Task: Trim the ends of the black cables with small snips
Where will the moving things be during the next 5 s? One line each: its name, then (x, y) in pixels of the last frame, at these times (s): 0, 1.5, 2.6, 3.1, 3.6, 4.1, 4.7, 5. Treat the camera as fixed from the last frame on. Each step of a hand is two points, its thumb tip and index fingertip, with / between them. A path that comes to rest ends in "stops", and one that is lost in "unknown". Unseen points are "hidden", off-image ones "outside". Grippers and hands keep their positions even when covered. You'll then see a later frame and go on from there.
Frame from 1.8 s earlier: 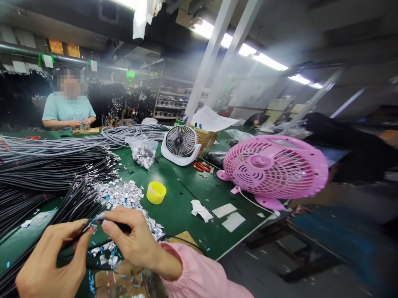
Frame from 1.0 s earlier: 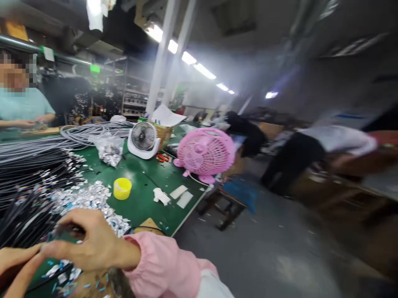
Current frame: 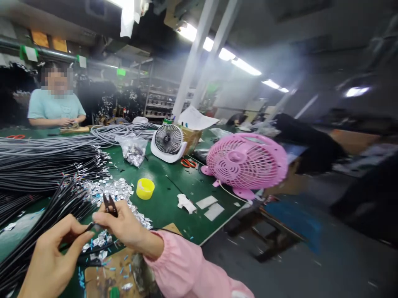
small black snips: (111, 207) (120, 198) (114, 219) (114, 220) (111, 232) (112, 230) (106, 244) (110, 227)
bundle of black cables: (50, 219) (46, 221) (43, 225) (43, 225) (41, 227) (41, 227) (42, 226) (42, 224)
left hand: (95, 229)/(81, 246) (86, 220)/(81, 239) (94, 223)/(84, 239) (96, 225)/(86, 242) (93, 225)/(85, 247) (94, 222)/(80, 253) (89, 224)/(83, 245) (95, 226)/(82, 245)
right hand: (85, 217)/(98, 225) (103, 191)/(115, 206) (95, 219)/(103, 234) (94, 218)/(97, 231) (94, 221)/(88, 221) (95, 221)/(90, 222) (92, 236)/(88, 239) (92, 229)/(93, 235)

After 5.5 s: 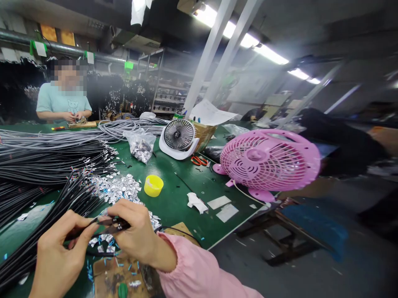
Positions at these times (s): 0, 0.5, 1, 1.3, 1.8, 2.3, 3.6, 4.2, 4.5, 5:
small black snips: (117, 223) (116, 216) (116, 217) (117, 223) (119, 221) (120, 223) (110, 235) (154, 185) (125, 215) (122, 220)
bundle of black cables: (53, 215) (54, 215) (59, 207) (61, 209) (60, 209) (58, 215) (49, 222) (52, 216) stops
left hand: (102, 222)/(93, 235) (96, 228)/(86, 247) (84, 225)/(77, 236) (86, 226)/(80, 238) (88, 225)/(83, 224) (91, 220)/(92, 234) (101, 228)/(95, 234) (105, 224)/(94, 236) (102, 227)/(93, 238) (102, 227)/(96, 236)
right hand: (102, 221)/(101, 224) (88, 222)/(105, 231) (98, 221)/(92, 210) (97, 224)/(89, 225) (102, 217)/(96, 227) (101, 212)/(102, 233) (99, 221)/(106, 234) (125, 180)/(134, 199) (107, 212)/(104, 220) (106, 218)/(102, 220)

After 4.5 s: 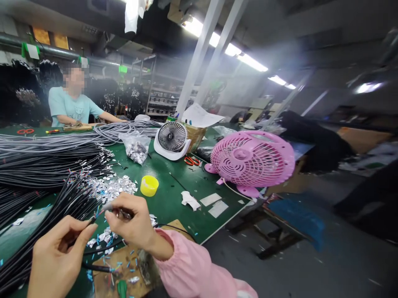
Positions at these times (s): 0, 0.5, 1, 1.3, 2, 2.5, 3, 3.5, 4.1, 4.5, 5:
small black snips: (123, 214) (120, 219) (123, 216) (122, 209) (117, 216) (133, 192) (121, 202) (118, 209) (120, 205) (124, 211) (123, 226)
bundle of black cables: (51, 217) (53, 219) (53, 218) (54, 217) (53, 217) (47, 224) (43, 229) (54, 218) (51, 223) (53, 220) (56, 221)
left hand: (102, 226)/(92, 238) (102, 226)/(95, 235) (100, 224)/(94, 234) (100, 227)/(97, 234) (100, 228)/(94, 237) (89, 215)/(87, 221) (86, 204)/(81, 191) (98, 220)/(93, 227) (96, 223)/(101, 237) (101, 219)/(83, 251) (98, 216)/(93, 236)
right hand: (106, 212)/(103, 219) (104, 217)/(101, 220) (106, 215)/(107, 224) (103, 222)/(112, 229) (98, 223)/(108, 233) (118, 191)/(121, 204) (103, 198)/(118, 214) (96, 208)/(108, 223) (95, 210)/(107, 223) (101, 212)/(93, 216) (101, 223)/(93, 229)

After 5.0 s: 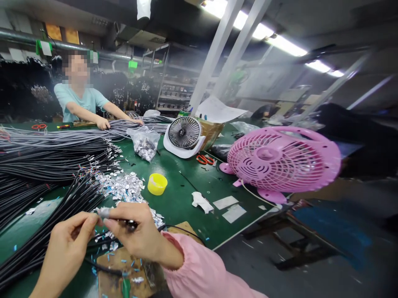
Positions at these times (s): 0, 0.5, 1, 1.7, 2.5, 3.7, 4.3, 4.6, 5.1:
small black snips: (127, 224) (129, 226) (126, 212) (122, 217) (112, 216) (119, 207) (118, 211) (127, 194) (120, 210)
bundle of black cables: (61, 215) (62, 209) (63, 210) (63, 212) (41, 233) (46, 226) (47, 228) (46, 226) (53, 213)
left hand: (102, 213)/(97, 232) (90, 216)/(92, 222) (87, 216)/(90, 226) (94, 221)/(98, 222) (102, 217)/(89, 240) (103, 214)/(93, 229) (96, 223)/(99, 232) (98, 215)/(101, 221) (99, 215)/(95, 227)
right hand: (104, 220)/(97, 225) (100, 227)/(95, 224) (109, 214)/(107, 204) (108, 216)/(108, 209) (97, 210)/(91, 209) (101, 206)/(94, 203) (103, 213)/(96, 208) (106, 195)/(106, 193) (106, 205)/(99, 209)

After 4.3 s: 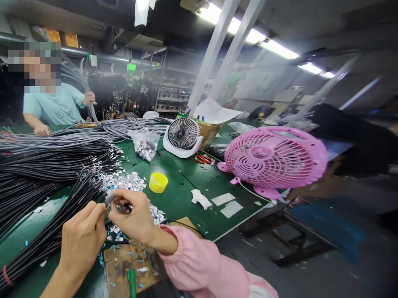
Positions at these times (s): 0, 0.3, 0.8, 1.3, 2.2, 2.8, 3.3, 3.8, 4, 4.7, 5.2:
small black snips: (123, 206) (131, 190) (125, 205) (126, 204) (134, 192) (114, 209) (125, 209) (124, 199) (123, 207) (123, 212) (123, 212)
bundle of black cables: (59, 222) (58, 221) (64, 208) (65, 208) (66, 206) (66, 208) (68, 205) (66, 207) (68, 204) (71, 201) (71, 202)
left hand: (103, 218)/(106, 226) (105, 210)/(107, 217) (107, 210)/(103, 222) (100, 213)/(102, 218) (108, 209)/(104, 220) (95, 213)/(92, 227) (108, 210)/(94, 238) (106, 216)/(101, 229) (101, 214)/(100, 223) (96, 216)/(92, 222) (96, 215)/(94, 224)
right hand: (110, 208)/(103, 204) (112, 192)/(112, 190) (112, 201)/(106, 204) (111, 206)/(111, 213) (113, 197)/(114, 203) (101, 211)/(106, 209) (106, 207)/(104, 205) (102, 210)/(113, 216) (97, 217)/(111, 222) (103, 212)/(103, 222) (102, 211)/(103, 223)

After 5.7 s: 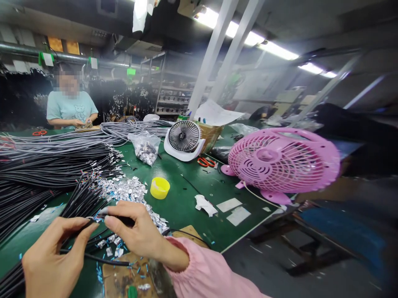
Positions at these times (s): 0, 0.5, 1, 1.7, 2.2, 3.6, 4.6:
small black snips: (123, 220) (124, 221) (124, 220) (118, 225) (124, 207) (132, 202) (143, 200)
bundle of black cables: (66, 211) (66, 212) (66, 213) (63, 217) (59, 218) (64, 218) (60, 220)
left hand: (95, 223)/(88, 225) (94, 223)/(88, 225) (93, 225)/(92, 224) (101, 227)/(97, 240) (106, 229)/(102, 243) (112, 224)/(105, 245) (111, 228)/(104, 245)
right hand: (101, 222)/(105, 241) (102, 220)/(103, 231) (105, 218)/(105, 233) (101, 229)/(99, 227) (99, 222)/(113, 233) (110, 204)/(126, 216) (120, 198)/(121, 211)

